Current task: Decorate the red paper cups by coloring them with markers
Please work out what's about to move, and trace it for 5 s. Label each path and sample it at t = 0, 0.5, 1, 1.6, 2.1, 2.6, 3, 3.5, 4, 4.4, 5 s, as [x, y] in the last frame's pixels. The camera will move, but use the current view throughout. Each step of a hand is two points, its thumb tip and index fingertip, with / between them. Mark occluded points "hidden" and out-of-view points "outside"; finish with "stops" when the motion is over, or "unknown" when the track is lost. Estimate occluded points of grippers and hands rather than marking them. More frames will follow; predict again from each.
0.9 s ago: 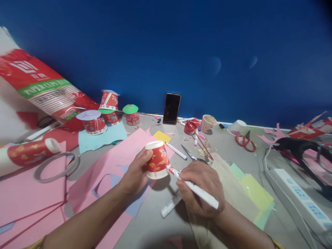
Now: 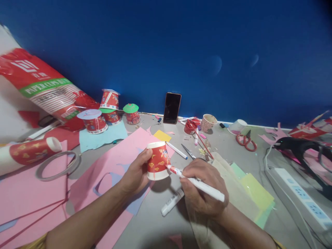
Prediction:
white marker with red tip: [197, 183] [196, 185] [197, 185] [199, 180] [199, 180] [198, 182] [191, 189] [186, 184] [200, 179] [199, 179] [198, 181]
left hand: [153, 148]/[161, 152] [153, 147]/[162, 149] [153, 148]/[161, 150] [156, 151]/[164, 153] [157, 151]/[164, 154] [158, 151]/[164, 153] [161, 151]/[163, 153] [163, 152]/[162, 152] [154, 147]/[162, 148] [156, 148]/[163, 151] [157, 150]/[164, 154]
right hand: [185, 176]/[181, 180] [185, 179]/[181, 186] [187, 180]/[184, 190] [188, 175]/[185, 180] [187, 175]/[184, 180] [186, 177]/[184, 184] [178, 185]/[175, 190] [177, 180]/[175, 191] [188, 176]/[186, 182] [186, 175]/[184, 181] [187, 178]/[185, 187]

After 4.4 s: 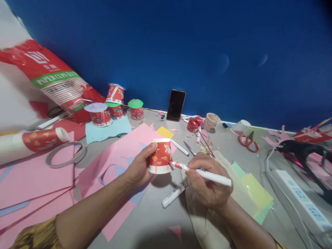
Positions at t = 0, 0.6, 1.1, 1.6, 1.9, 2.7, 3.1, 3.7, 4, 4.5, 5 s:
white marker with red tip: [201, 173] [200, 175] [203, 174] [199, 176] [202, 172] [203, 170] [201, 171] [195, 179] [192, 180] [195, 178] [198, 177]
left hand: [159, 142]/[166, 146] [161, 144]/[167, 149] [161, 144]/[166, 149] [161, 144]/[167, 147] [161, 145]/[166, 149] [159, 143]/[165, 147] [160, 143]/[162, 147] [164, 144]/[163, 149] stops
right hand: [189, 168]/[187, 173] [190, 171]/[188, 179] [192, 171]/[190, 179] [189, 171]/[189, 181] [192, 168]/[190, 177] [192, 165]/[190, 171] [188, 167]/[185, 171] [181, 174]/[178, 182] [179, 175]/[175, 183] [183, 173]/[182, 181] [186, 172]/[185, 179]

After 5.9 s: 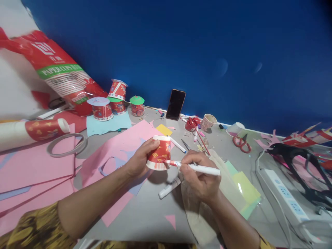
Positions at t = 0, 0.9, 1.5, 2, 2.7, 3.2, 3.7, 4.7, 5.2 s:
white marker with red tip: [194, 167] [191, 168] [190, 169] [192, 169] [186, 177] [187, 175] [188, 173] stops
right hand: [183, 165]/[183, 171] [182, 164]/[181, 171] [180, 164]/[179, 172] [183, 164]/[180, 169] [176, 173]/[172, 175] [176, 171]/[172, 173] [177, 169]/[174, 172] [178, 168]/[175, 171] [180, 167]/[177, 169]

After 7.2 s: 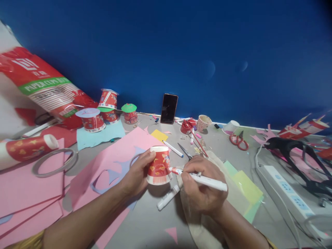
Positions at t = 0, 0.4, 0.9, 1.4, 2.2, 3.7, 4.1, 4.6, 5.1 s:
white marker with red tip: [198, 178] [197, 177] [197, 176] [193, 176] [192, 179] [184, 185] [190, 180] [201, 169] [196, 176]
left hand: [159, 151]/[165, 153] [159, 151]/[165, 154] [160, 151]/[162, 155] [163, 152]/[164, 156] [164, 154]/[163, 155] [167, 155]/[162, 156] [166, 154]/[162, 154] [158, 150]/[162, 154] [157, 151]/[160, 153]
right hand: [185, 169]/[184, 178] [185, 170]/[185, 179] [185, 169]/[184, 177] [183, 168]/[181, 177] [179, 171]/[176, 179] [174, 180]/[172, 189] [177, 177]/[177, 186] [192, 164]/[190, 171] [184, 171]/[183, 178]

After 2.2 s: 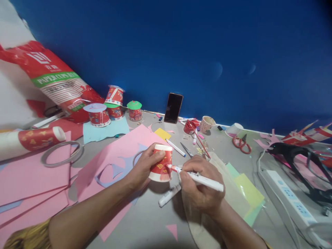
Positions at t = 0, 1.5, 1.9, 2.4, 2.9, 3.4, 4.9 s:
white marker with red tip: [196, 177] [188, 182] [194, 178] [205, 167] [200, 174] stops
left hand: [169, 151]/[167, 153] [171, 153]/[165, 153] [170, 151]/[166, 152] [162, 147]/[165, 151] [162, 148]/[164, 151] [164, 149]/[166, 153] [169, 154]/[170, 154]
right hand: [183, 169]/[181, 175] [178, 177]/[177, 186] [181, 174]/[181, 182] [197, 162]/[195, 169] [188, 169]/[188, 176] stops

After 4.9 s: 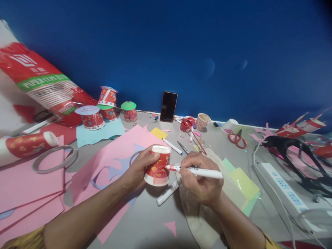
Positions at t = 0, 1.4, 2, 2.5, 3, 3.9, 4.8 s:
right hand: [183, 166]/[182, 174] [186, 166]/[186, 173] [183, 170]/[184, 178] [179, 172]/[177, 181] [180, 170]/[179, 178] [183, 170]/[183, 177] [181, 171]/[180, 178]

